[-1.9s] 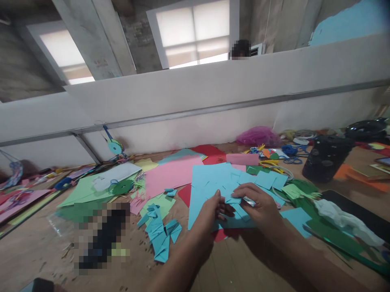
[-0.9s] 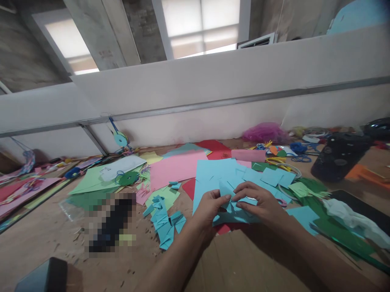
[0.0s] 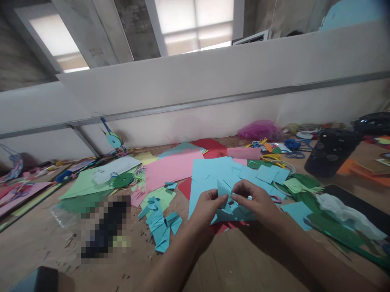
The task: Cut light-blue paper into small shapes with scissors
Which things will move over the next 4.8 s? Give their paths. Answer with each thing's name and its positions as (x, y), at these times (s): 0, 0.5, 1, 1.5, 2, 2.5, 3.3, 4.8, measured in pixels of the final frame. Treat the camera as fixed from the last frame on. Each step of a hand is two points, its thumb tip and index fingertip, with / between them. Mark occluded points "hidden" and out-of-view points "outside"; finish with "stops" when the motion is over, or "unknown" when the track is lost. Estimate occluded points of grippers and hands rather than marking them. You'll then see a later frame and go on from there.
small folded light-blue paper piece: (225, 191) (225, 190) (225, 190) (225, 190) (225, 190) (226, 189) (226, 192) (234, 190)

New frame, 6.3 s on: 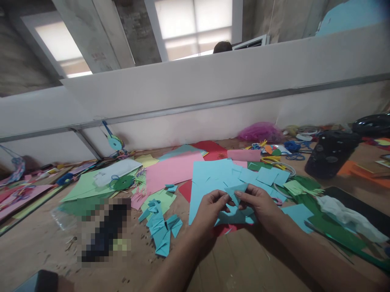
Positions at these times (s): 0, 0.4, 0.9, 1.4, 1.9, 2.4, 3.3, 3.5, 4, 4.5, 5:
small folded light-blue paper piece: (235, 193) (235, 192) (232, 196) (231, 197) (227, 196) (222, 197) (225, 200) (226, 200) (227, 199) (227, 198) (231, 198)
left hand: (232, 195)/(231, 202) (232, 195)/(230, 203) (228, 200)/(225, 206) (230, 197)/(226, 204) (224, 191)/(220, 197) (222, 192)/(217, 197) (227, 198)/(222, 202) (226, 198)/(221, 202) (228, 197)/(223, 202) (227, 197)/(225, 201) (229, 199)/(231, 202)
right hand: (235, 192)/(236, 195) (234, 194)/(236, 197) (232, 202)/(238, 204) (229, 202)/(240, 208) (227, 205)/(235, 208) (231, 207)/(225, 202) (236, 211)/(226, 211) (233, 207)/(228, 211) (232, 208)/(228, 211) (230, 203)/(234, 206) (232, 202)/(236, 204)

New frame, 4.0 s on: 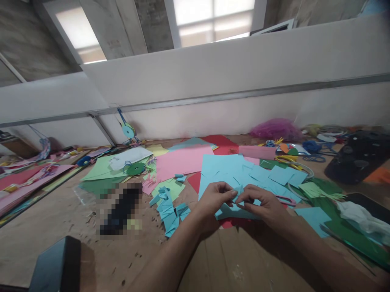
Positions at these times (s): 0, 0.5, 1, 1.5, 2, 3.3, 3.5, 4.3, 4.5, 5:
small folded light-blue paper piece: (238, 193) (238, 192) (242, 193) (243, 193) (240, 187) (238, 185) (238, 185) (241, 185) stops
left hand: (240, 191)/(233, 195) (238, 191)/(235, 195) (240, 193)/(241, 197) (242, 194)/(243, 198) (240, 184)/(235, 189) (238, 184)/(232, 188) (239, 184)/(231, 187) (244, 188)/(233, 191) (243, 188)/(233, 191) (246, 190)/(236, 193)
right hand: (242, 202)/(238, 205) (241, 197)/(244, 200) (243, 196)/(247, 199) (244, 197)/(248, 200) (245, 188)/(246, 191) (243, 191)/(244, 195) (242, 192)/(243, 193) (249, 187)/(252, 192) (247, 188)/(247, 188) (247, 190)/(248, 189)

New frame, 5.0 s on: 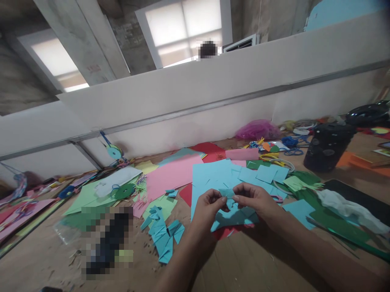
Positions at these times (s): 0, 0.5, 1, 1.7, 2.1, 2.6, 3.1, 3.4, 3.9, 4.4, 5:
left hand: (232, 197)/(224, 201) (232, 201)/(228, 200) (225, 200)/(221, 197) (230, 196)/(228, 201) (232, 198)/(228, 201) (234, 201)/(228, 202) (234, 203)/(232, 208) (233, 198)/(230, 205) (235, 203)/(228, 203) stops
right hand: (233, 197)/(236, 195) (234, 200)/(234, 197) (232, 203)/(229, 197) (233, 195)/(235, 199) (233, 196)/(236, 200) (232, 198)/(236, 201) stops

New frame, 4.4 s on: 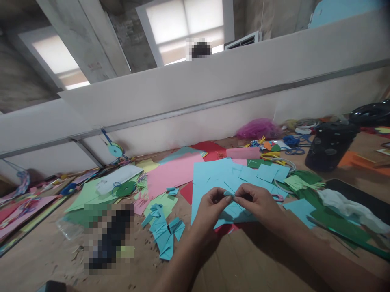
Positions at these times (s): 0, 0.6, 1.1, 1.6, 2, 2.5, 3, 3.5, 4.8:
small folded light-blue paper piece: (230, 194) (230, 197) (229, 196) (229, 194) (228, 196) (201, 182) hidden hidden hidden
light-blue paper sheet: hidden hidden hidden hidden (214, 200) (214, 200) (214, 200) (230, 183) (229, 189)
left hand: (234, 197)/(229, 198) (232, 195)/(228, 199) (226, 192)/(224, 196) (232, 196)/(229, 200) (230, 198)/(230, 203) (203, 184)/(205, 185) (199, 197)/(197, 194) (218, 191)/(214, 187) (220, 190)/(220, 202)
right hand: (234, 196)/(238, 202) (234, 196)/(237, 201) (232, 198)/(238, 204) (233, 195)/(237, 200) (233, 197)/(238, 203) (235, 194)/(237, 198) (239, 187)/(240, 191) (240, 184)/(242, 189) (235, 193)/(238, 195)

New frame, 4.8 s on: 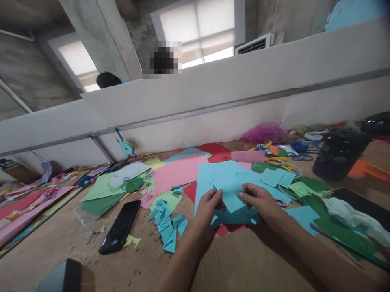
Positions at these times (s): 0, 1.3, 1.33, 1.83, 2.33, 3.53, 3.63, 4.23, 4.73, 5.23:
light-blue paper sheet: (230, 188) (228, 187) (228, 187) (219, 190) (217, 193) (220, 191) (222, 191) (226, 190) stops
small red-handled scissors: (280, 203) (280, 203) (280, 203) (259, 200) (262, 192) (253, 195) stops
right hand: (237, 194)/(240, 197) (237, 191)/(241, 193) (237, 191)/(241, 194) (265, 203)/(254, 197) (263, 193)/(262, 194) (253, 197)/(249, 201) (252, 198)/(250, 202) stops

